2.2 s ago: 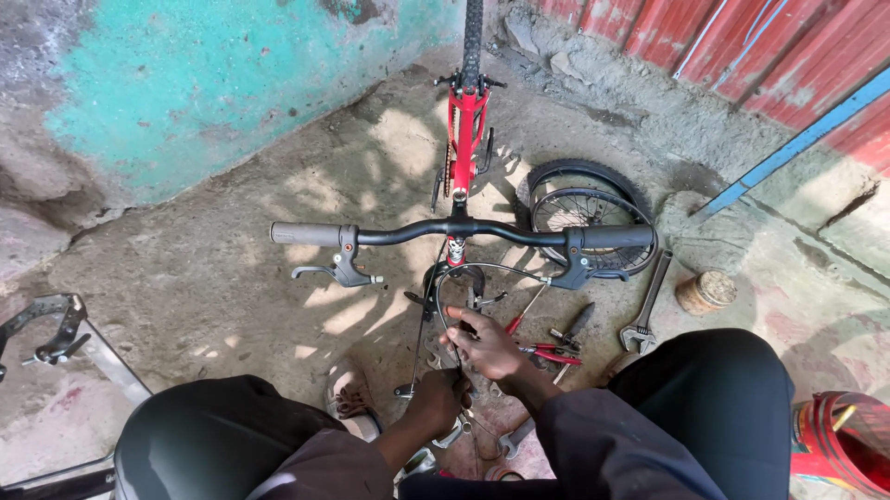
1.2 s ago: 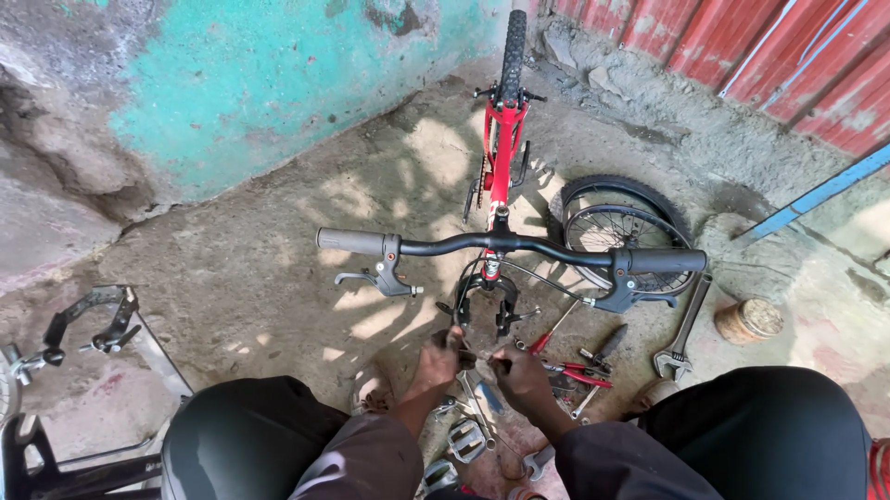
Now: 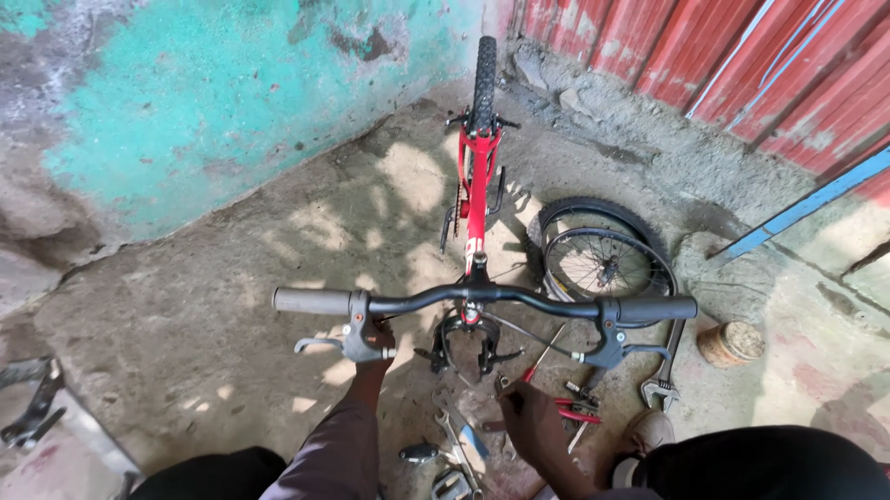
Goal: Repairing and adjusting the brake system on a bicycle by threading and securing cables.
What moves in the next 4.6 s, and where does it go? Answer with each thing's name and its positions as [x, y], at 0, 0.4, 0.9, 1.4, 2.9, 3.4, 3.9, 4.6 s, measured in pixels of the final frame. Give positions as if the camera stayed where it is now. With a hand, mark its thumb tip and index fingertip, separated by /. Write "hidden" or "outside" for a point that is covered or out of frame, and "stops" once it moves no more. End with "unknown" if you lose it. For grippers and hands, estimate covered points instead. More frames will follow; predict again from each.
black brake cable with metal guide tube: [480, 315] [505, 342] [497, 335] [446, 313] [451, 343] [454, 341] [456, 344] [459, 332]
left hand: [377, 317]/[385, 318] [449, 284]/[449, 279] [436, 322]/[435, 326] [403, 367]/[403, 351] [441, 359]/[430, 358] [432, 357]/[433, 357] stops
right hand: [506, 401]/[502, 402] [510, 367]/[504, 368] [501, 374]/[496, 377] [465, 383]/[461, 379] [444, 360]/[440, 354] [445, 367]/[441, 359] [448, 363]/[445, 358] [536, 394]/[528, 390]

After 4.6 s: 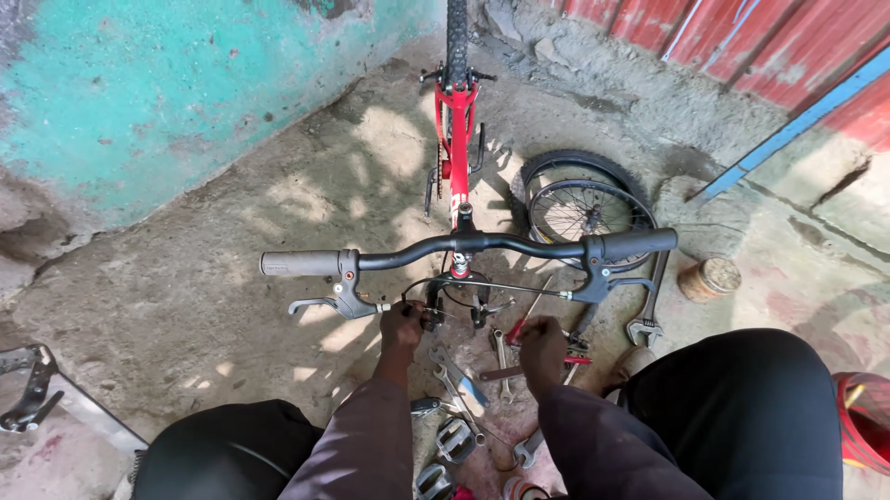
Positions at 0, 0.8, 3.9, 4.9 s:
black brake cable with metal guide tube: [452, 281] [461, 285] [472, 304] [474, 301]
left hand: [425, 305]/[427, 308] [415, 304]/[421, 306] [442, 218]/[457, 206] [471, 193]/[458, 215]
right hand: [530, 330]/[522, 327] [530, 332]/[523, 324] [518, 251]/[519, 250] [600, 285]/[595, 272]

